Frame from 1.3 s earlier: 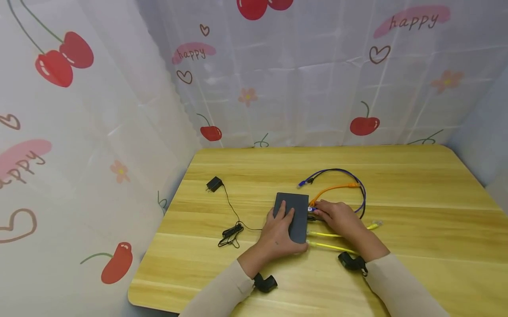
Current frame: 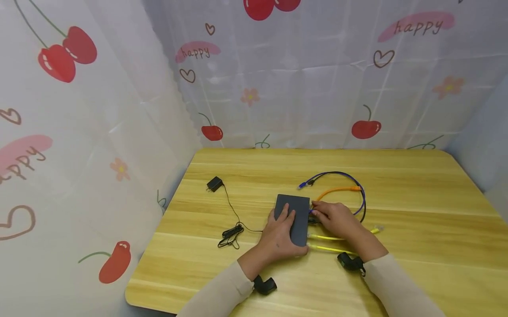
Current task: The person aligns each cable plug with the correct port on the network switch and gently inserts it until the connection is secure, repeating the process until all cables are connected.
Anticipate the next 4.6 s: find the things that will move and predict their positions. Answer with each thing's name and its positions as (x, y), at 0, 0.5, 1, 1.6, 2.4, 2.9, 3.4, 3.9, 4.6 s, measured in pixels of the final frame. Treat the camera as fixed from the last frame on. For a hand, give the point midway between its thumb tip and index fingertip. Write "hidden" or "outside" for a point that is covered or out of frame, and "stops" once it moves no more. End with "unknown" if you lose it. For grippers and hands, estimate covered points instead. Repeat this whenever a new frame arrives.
orange network cable: (333, 189) (333, 192) (335, 193) (360, 211) (360, 212) (361, 210) (358, 208) (363, 216) (361, 216)
right hand: (314, 210) (318, 204) (316, 208) (316, 205) (320, 214) (324, 208) (324, 202) (322, 203) (318, 204)

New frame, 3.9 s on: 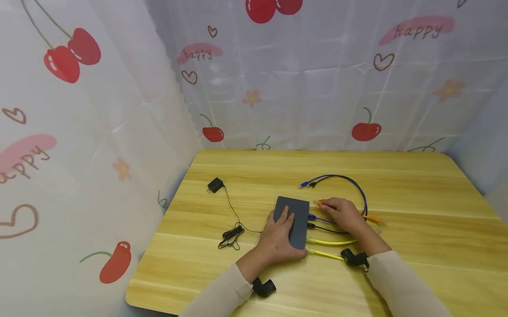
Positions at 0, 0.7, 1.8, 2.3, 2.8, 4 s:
orange network cable: (363, 217) (361, 218) (360, 219) (358, 217) (359, 218) (320, 209)

